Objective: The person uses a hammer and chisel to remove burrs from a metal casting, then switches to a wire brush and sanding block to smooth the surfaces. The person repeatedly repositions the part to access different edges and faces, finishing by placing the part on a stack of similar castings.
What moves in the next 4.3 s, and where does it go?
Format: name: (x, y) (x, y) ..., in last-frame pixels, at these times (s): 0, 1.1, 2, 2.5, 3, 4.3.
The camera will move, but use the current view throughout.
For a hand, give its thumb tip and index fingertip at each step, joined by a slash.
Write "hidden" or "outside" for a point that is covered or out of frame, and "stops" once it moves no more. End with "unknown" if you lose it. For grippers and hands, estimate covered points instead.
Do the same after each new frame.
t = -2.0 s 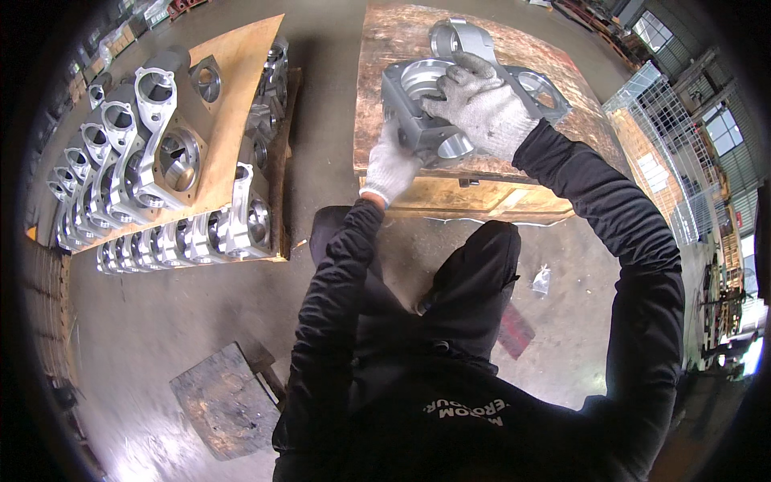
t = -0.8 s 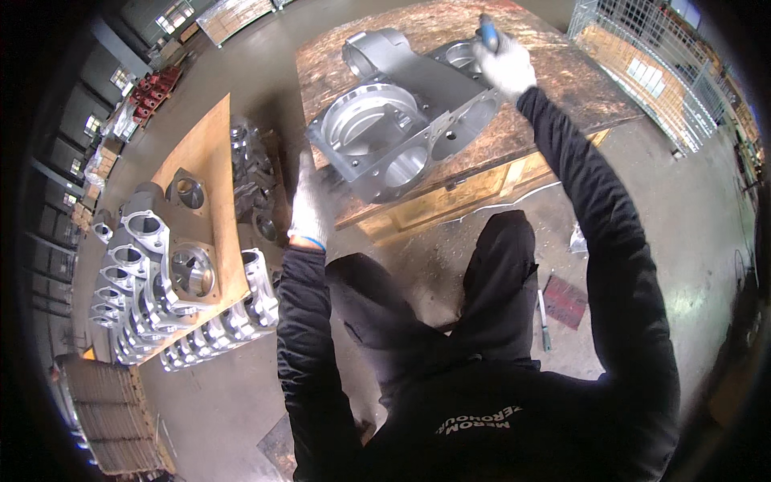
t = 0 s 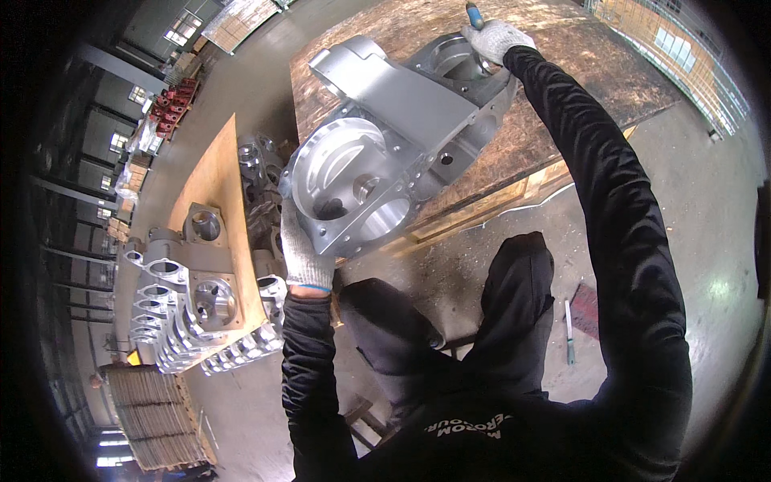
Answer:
silver metal casting: (392, 135) (417, 136) (401, 141) (425, 150) (401, 195) (405, 177)
blue-handled deburring tool: (475, 17) (587, 107) (544, 68) (454, 229) (453, 228) (345, 252)
left hand: (286, 197)/(311, 183) (286, 176)/(308, 166) (343, 257)/(319, 244) (341, 233)/(328, 212) (302, 210)/(288, 180) (302, 178)/(330, 146)
right hand: (459, 27)/(484, 46) (567, 96)/(571, 96) (524, 69)/(524, 71) (446, 237)/(455, 211) (446, 229)/(458, 217) (340, 269)/(374, 251)

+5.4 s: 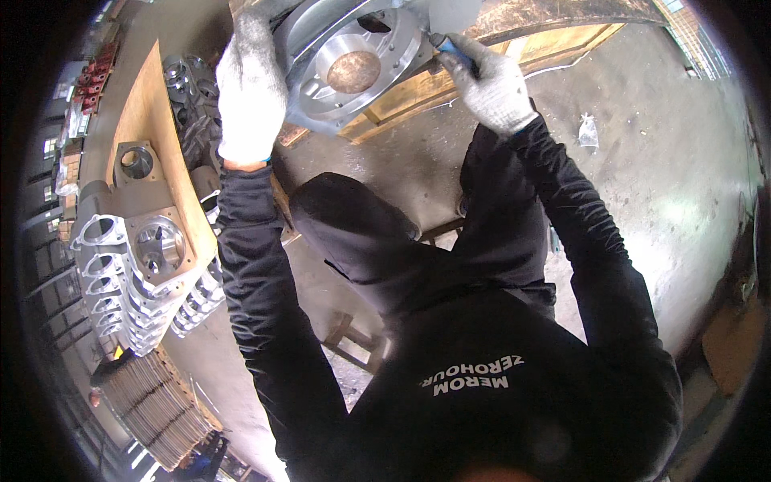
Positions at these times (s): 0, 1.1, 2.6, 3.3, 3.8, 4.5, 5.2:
silver metal casting: (376, 42) (402, 28) (376, 77) (384, 53) outside outside outside
blue-handled deburring tool: (451, 49) (406, 98) (372, 136) (455, 109) (534, 92) (516, 36) (486, 45)
left hand: (274, 51)/(265, 11) (322, 79)/(318, 12) (345, 48)/outside (322, 71)/(317, 17) (237, 65)/(237, 13) (221, 86)/(220, 25) unknown
right hand: (443, 60)/(450, 40) (401, 105)/(408, 90) (362, 140)/(389, 113) (351, 179)/(350, 166) (525, 95)/(535, 77) (509, 34)/(515, 30) (474, 41)/(486, 55)

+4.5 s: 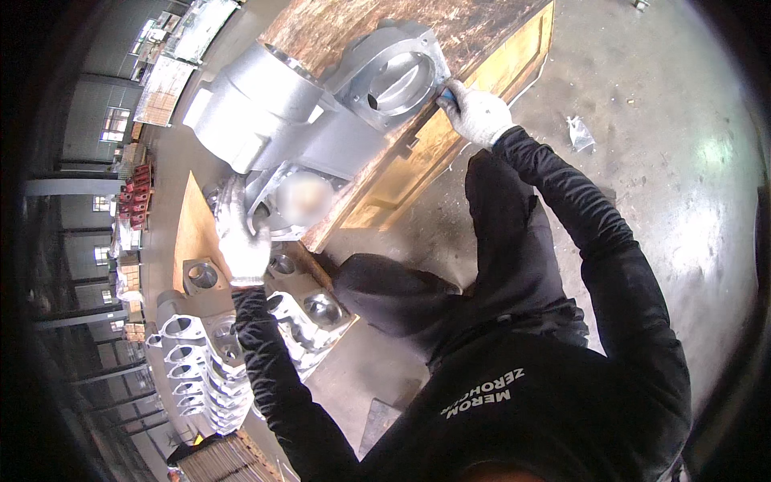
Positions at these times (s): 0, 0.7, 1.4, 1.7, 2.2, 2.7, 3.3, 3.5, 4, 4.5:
silver metal casting: (313, 127) (305, 140) (312, 136) (312, 134) hidden hidden (328, 118) (309, 130) (300, 136) (306, 136)
blue-handled deburring tool: (448, 98) (433, 116) (379, 119) (404, 113) (434, 107) (460, 103) (456, 34) (461, 66) (437, 144) (433, 150)
left hand: (254, 221)/(236, 182) (246, 22)/(242, 61) (247, 42)/(229, 73) (247, 45)/(232, 57) unknown
right hand: (441, 100)/(447, 92) (421, 119)/(439, 123) (374, 128)/(392, 138) (380, 77)/(403, 75) (444, 49)/(456, 62) (445, 105)/(454, 98) (446, 33)/(442, 40) (446, 65)/(440, 68) (430, 155)/(428, 127) (428, 154)/(430, 140)

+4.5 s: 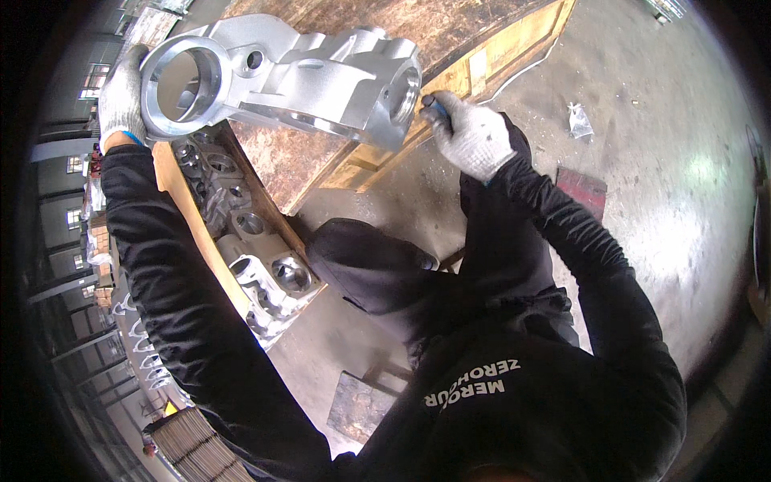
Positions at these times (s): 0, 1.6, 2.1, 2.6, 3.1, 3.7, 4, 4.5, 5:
silver metal casting: (289, 82) (291, 79) (275, 85) (256, 102) (276, 111) (289, 89) (274, 87) (286, 81) (275, 96)
blue-handled deburring tool: (436, 110) (431, 113) (270, 41) (260, 83) (246, 59) (229, 26) (283, 2) outside (397, 65)
left hand: (141, 55)/(146, 53) (147, 54)/(147, 50) (156, 41)/(158, 44) (155, 33)/(157, 38) (157, 32)/(161, 35) (155, 36)/(158, 36) (153, 53)/(153, 47) (155, 57)/(138, 76) (147, 63)/(145, 71)
right hand: (430, 114)/(434, 99) (437, 122)/(433, 108) (273, 47)/(260, 26) (266, 97)/(266, 67) (185, 129)/(184, 108) (224, 29)/(231, 16) (247, 73)/(244, 43) (329, 13)/outside (373, 63)/(376, 71)

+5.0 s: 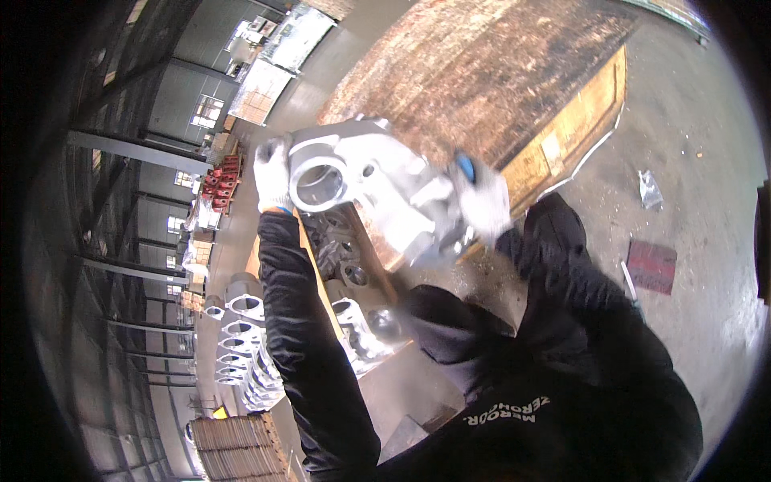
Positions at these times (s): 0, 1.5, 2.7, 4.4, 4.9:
blue-handled deburring tool: (465, 167) (443, 250) (485, 229) (463, 216) (474, 190)
left hand: (279, 141)/(276, 146) (347, 188)/(353, 198) (329, 108)/(317, 95) unknown
right hand: (446, 168)/(452, 171) (442, 250)/(449, 240) (479, 235)/(481, 229) (461, 221)/(467, 210) (478, 191)/(482, 189)

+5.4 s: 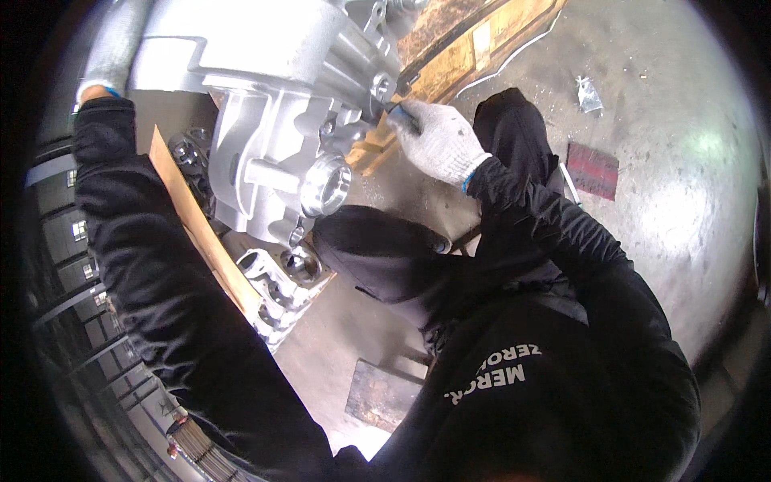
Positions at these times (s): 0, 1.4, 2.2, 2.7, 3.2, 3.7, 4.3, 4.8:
silver metal casting: (287, 96) (303, 72) (305, 67) (302, 73) (316, 63) (296, 47) (305, 53) (309, 44)
blue-handled deburring tool: (401, 117) (456, 13) outside (454, 8) outside (468, 85) (446, 90) (424, 103)
right hand: (395, 120)/(401, 119) (458, 18)/(455, 6) outside (452, 14)/(449, 2) outside (441, 95)/(436, 70) (445, 97)/(441, 75) (430, 106)/(430, 90)

